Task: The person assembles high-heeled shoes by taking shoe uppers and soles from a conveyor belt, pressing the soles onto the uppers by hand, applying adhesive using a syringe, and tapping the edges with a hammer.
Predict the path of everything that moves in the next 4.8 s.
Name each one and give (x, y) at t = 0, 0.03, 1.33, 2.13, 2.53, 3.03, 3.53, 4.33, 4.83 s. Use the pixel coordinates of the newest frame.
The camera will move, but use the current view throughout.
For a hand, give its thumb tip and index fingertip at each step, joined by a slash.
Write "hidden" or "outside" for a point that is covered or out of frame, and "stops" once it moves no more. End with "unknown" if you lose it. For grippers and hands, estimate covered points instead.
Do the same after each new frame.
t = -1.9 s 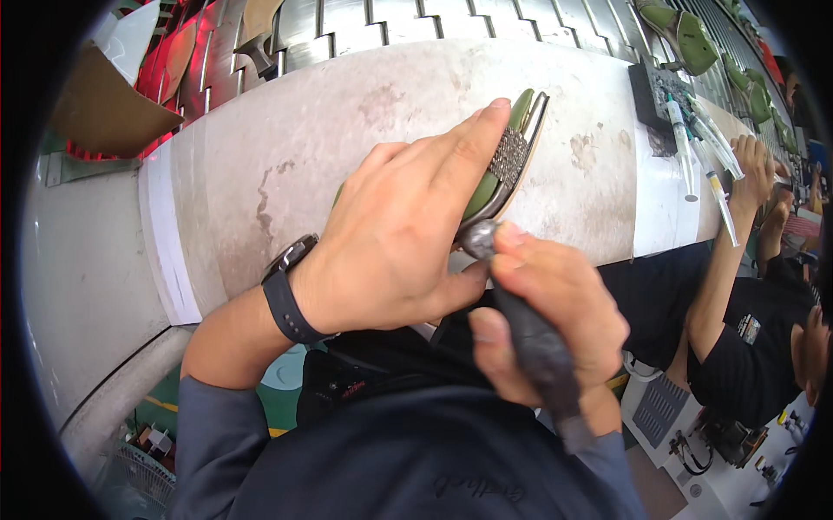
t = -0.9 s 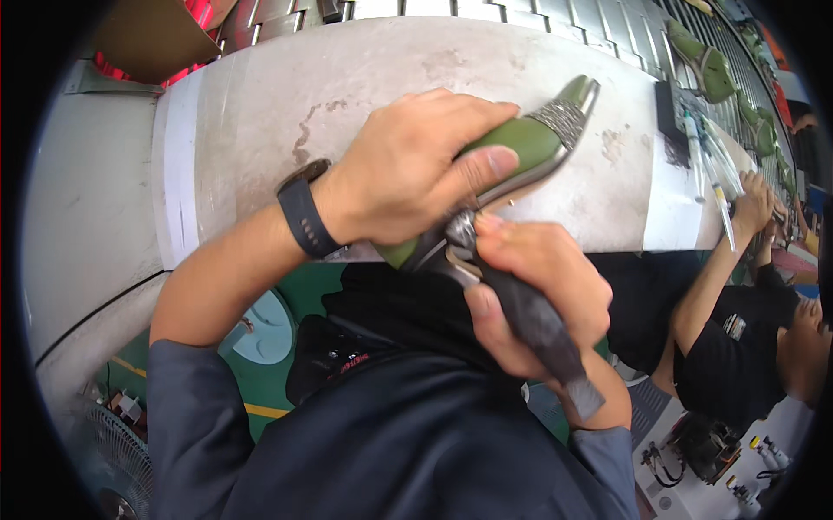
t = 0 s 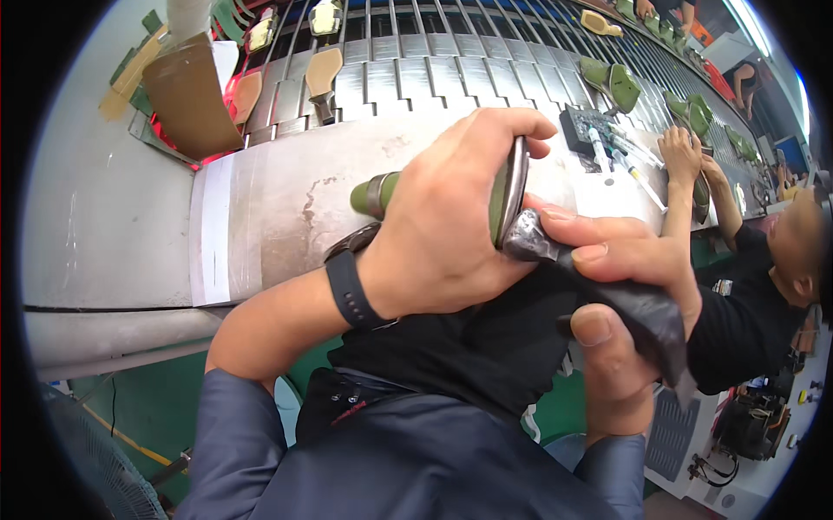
dark metal shoe hammer: (618, 296) (626, 294) (509, 270) (497, 311) (502, 206) (471, 172) (475, 180) (545, 258) (506, 183)
silver heeled shoe on green last: (482, 195) (481, 197) (395, 228) (397, 226) (405, 233) (402, 239) (396, 231) (399, 227) (358, 203)
left hand: (534, 223)/(546, 122) (531, 225)/(549, 129) (428, 281)/(419, 259) (427, 278)/(420, 259) (444, 300)/(424, 275) (435, 308)/(434, 290) (431, 291)/(427, 276) (447, 299)/(420, 262) (360, 276)/(322, 221)
right hand: (560, 319)/(583, 246) (574, 315)/(590, 244) (471, 285)/(466, 255) (462, 324)/(463, 288) (474, 218)/(463, 209) (444, 172)/(445, 172) (487, 148)/(479, 159) (569, 239)/(537, 234) (512, 200)/(506, 165)

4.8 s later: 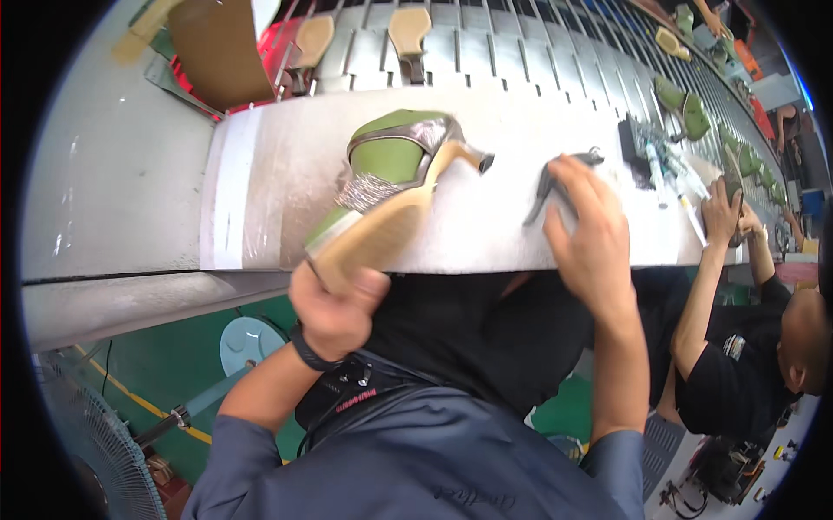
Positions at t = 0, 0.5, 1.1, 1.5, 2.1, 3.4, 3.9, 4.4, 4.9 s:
dark metal shoe hammer: (553, 182) (614, 170) stops
silver heeled shoe on green last: (388, 182) (496, 164) (589, 52) (615, 68) stops
silver shoe upper on green last: hidden outside outside outside outside (378, 163) (362, 174) (375, 176) (378, 175)
tan sole with silver heel: (409, 36) (409, 36) (409, 36) (415, 34) (511, 62) (514, 112) (526, 110) (541, 116) (546, 135)
left hand: (381, 266)/(344, 197) (371, 211)/(365, 178) (384, 195)/(382, 177) (420, 53)/(418, 48) (449, 30)/(449, 11) (350, 222)/(295, 168) (352, 199)/(289, 163) (360, 202)/(306, 161) (327, 225)/(297, 199)
right hand: (557, 202)/(558, 163) (587, 184)/(529, 154) (584, 67)/(596, 65) (495, 65)/(488, 68) (509, 57)/(498, 69) (495, 126)/(511, 95) (502, 114)/(524, 86) (534, 166)/(546, 138) (558, 149)/(559, 186)

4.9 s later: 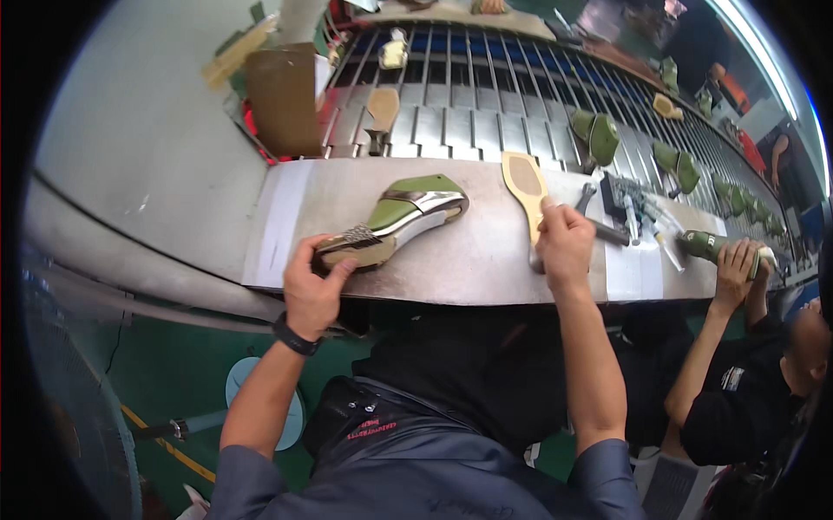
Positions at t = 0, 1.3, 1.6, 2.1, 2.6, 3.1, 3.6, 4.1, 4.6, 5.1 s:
silver shoe upper on green last: (397, 221) (476, 209) (445, 178) (437, 198) (433, 201) (433, 214) (443, 227) (457, 230) (409, 209) (360, 236)
tan sole with silver heel: (528, 195) (520, 280) (462, 254) (440, 239) (438, 245) (472, 247) (486, 247) (502, 209) (440, 230) (358, 266)
left hand: (354, 256)/(333, 233) (487, 179)/(499, 139) (439, 179)/(480, 154) (474, 288)/(490, 189) (462, 237)/(487, 197) (412, 127)/(517, 175) (425, 135)/(525, 178) (481, 125)/(529, 130) (426, 240)/(463, 181) (380, 259)/(352, 239)
right hand: (537, 204)/(539, 235) (533, 310)/(507, 293) (488, 276)/(455, 275) (486, 289)/(453, 290) (480, 290)/(449, 295) (507, 272)/(474, 267) (514, 272)/(487, 261) (541, 212)/(506, 214) (495, 273)/(470, 276) (387, 339)/(407, 334)

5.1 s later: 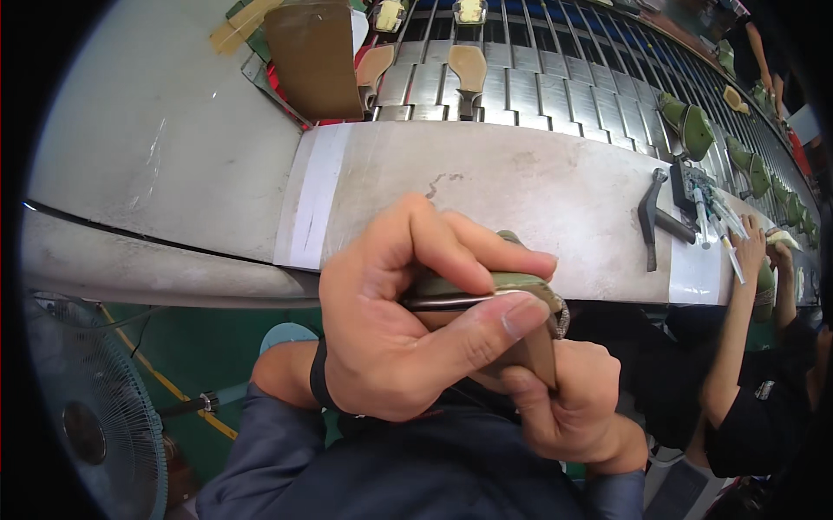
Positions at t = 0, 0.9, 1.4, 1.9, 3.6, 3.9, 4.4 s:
silver shoe upper on green last: (501, 286) (494, 269) (542, 260) (478, 245) (494, 226) (487, 225) (490, 232)
tan sole with silver heel: (514, 348) (465, 317) (579, 253) (508, 255) (525, 225) (516, 226) (518, 233)
left hand: (516, 306)/(469, 268) (457, 234)/(437, 210) (487, 186)/(506, 182) (498, 156)/(517, 160) (505, 95)/(530, 126) (502, 101)/(524, 134) (490, 99)/(525, 132)
right hand: (487, 370)/(508, 362) (493, 316)/(536, 267) (658, 295)/(643, 264) (530, 224)/(542, 152) (517, 170)/(534, 196) (494, 171)/(521, 194) (502, 206)/(533, 205)

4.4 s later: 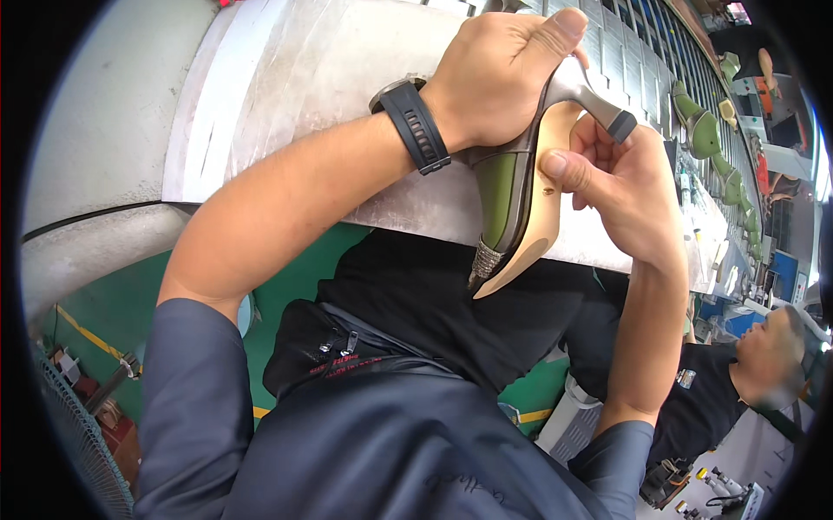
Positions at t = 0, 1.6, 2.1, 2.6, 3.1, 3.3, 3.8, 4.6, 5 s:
dark metal shoe hammer: (660, 191) (660, 191) (660, 191) (660, 191) (635, 229) (662, 241) (677, 219) (647, 251) (596, 280)
silver shoe upper on green last: (505, 179) (543, 178) (538, 175) (558, 170) (557, 173) (579, 179) (582, 178) (584, 167) (579, 172)
tan sole with silver heel: (547, 192) (529, 220) (531, 217) (569, 211) (567, 206) (593, 202) (585, 202) (579, 206) (552, 216)
left hand: (579, 19)/(581, 69) (488, 235)/(530, 188) (498, 238)/(529, 190) (529, 220)/(555, 145) (587, 165)/(606, 119) (574, 202)/(624, 138) (560, 215)/(620, 139) (577, 163)/(619, 121) (578, 153)/(609, 130)
right hand: (537, 154)/(564, 158) (528, 217)/(560, 152) (541, 212)/(564, 154) (639, 187)/(664, 164) (628, 210)/(639, 189) (646, 220)/(642, 199) (656, 215)/(644, 188) (608, 233)/(632, 208) (556, 246)/(590, 226)

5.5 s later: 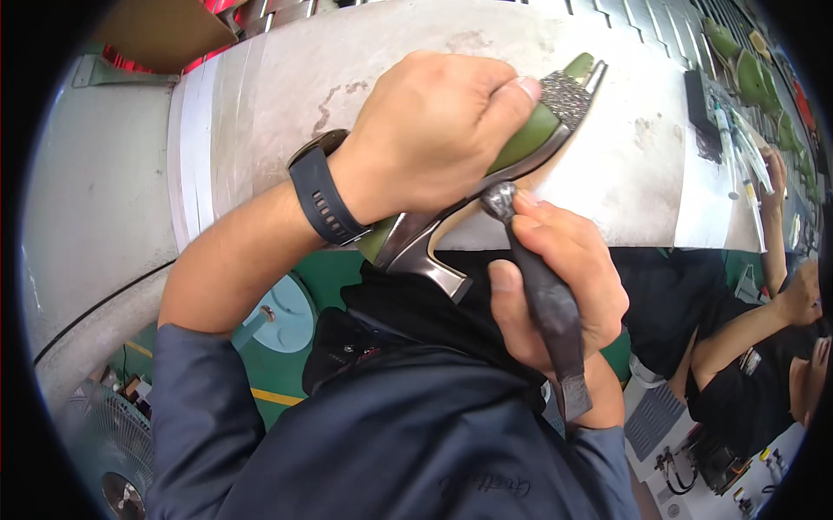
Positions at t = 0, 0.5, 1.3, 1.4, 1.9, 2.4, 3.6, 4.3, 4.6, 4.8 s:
dark metal shoe hammer: (547, 299) (524, 314) (670, 108) (673, 122) (722, 480) (719, 490) (605, 269) (523, 409) (588, 325) (605, 301)
silver shoe upper on green last: (501, 149) (510, 148) (507, 128) (514, 107) (599, 219) (495, 318) (414, 160) stops
tan sole with silver heel: (475, 208) (498, 197) (506, 187) (530, 163) (687, 244) (561, 398) (479, 160) (486, 170) stops
left hand: (533, 83)/(504, 98) (543, 81)/(515, 95) (539, 157)/(525, 77) (552, 141)/(542, 32) (642, 290)/(767, 113) (556, 339)/(700, 312) (457, 242)/(461, 221) (460, 235)/(465, 213) (458, 247)/(465, 218) (461, 258)/(464, 228)
right hand: (490, 259)/(516, 221) (472, 269)/(489, 226) (641, 66)/(629, 62) (642, 83)/(632, 74) (695, 519)/(770, 399) outside/(723, 410) (554, 286)/(562, 224) (480, 385)/(482, 353) (529, 322)/(552, 266) (540, 303)/(559, 238)

